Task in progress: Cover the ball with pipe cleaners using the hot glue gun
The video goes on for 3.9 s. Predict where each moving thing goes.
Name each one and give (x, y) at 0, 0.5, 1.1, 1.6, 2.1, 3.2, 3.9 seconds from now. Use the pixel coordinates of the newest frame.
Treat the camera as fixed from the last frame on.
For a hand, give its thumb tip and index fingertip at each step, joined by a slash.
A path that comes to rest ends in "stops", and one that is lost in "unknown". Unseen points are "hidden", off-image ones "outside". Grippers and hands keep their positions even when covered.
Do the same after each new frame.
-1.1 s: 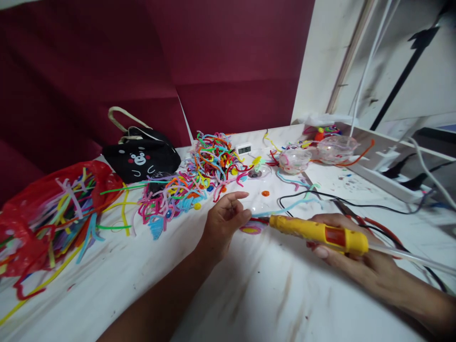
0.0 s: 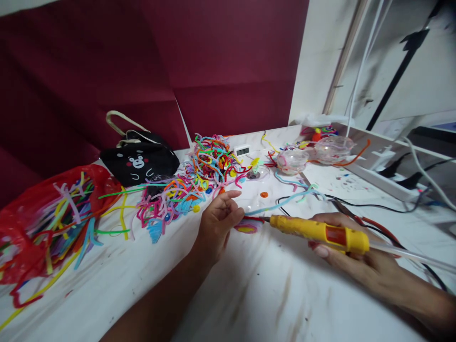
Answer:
yellow hot glue gun: (319, 233) (317, 236) (321, 235) (321, 236) (322, 237) (326, 235) (327, 240)

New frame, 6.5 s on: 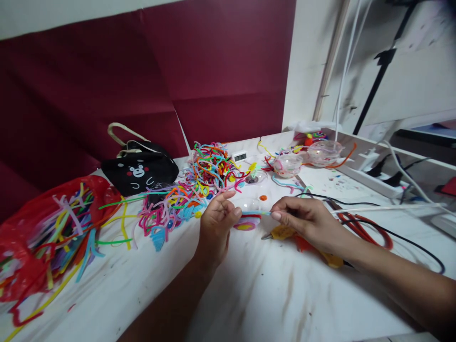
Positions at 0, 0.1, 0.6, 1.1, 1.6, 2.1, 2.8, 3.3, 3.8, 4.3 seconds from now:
clear plastic ball with colorful rings: (247, 215) (248, 215) (249, 214) (244, 210) (238, 208) (233, 209) (234, 208) (254, 208) (255, 212) (258, 213)
light blue pipe cleaner: (266, 215) (268, 214) (263, 216) (257, 213) (252, 210) (248, 206) (251, 204) (263, 210) (262, 216) (265, 219)
left hand: (245, 207)/(234, 195) (246, 207)/(234, 195) (241, 206)/(231, 195) (233, 202)/(225, 191) (225, 197)/(220, 191) (221, 197)/(219, 187) (219, 196)/(220, 195) (240, 206)/(241, 197) (254, 219)/(246, 197) (257, 219)/(249, 203)
right hand: (268, 213)/(275, 224) (267, 213)/(275, 224) (259, 218)/(273, 223) (250, 217)/(264, 216) (245, 213)/(260, 201) (238, 209)/(249, 208) (242, 205)/(248, 208) (265, 206)/(272, 211) (266, 213)/(274, 218) (268, 214)/(276, 220)

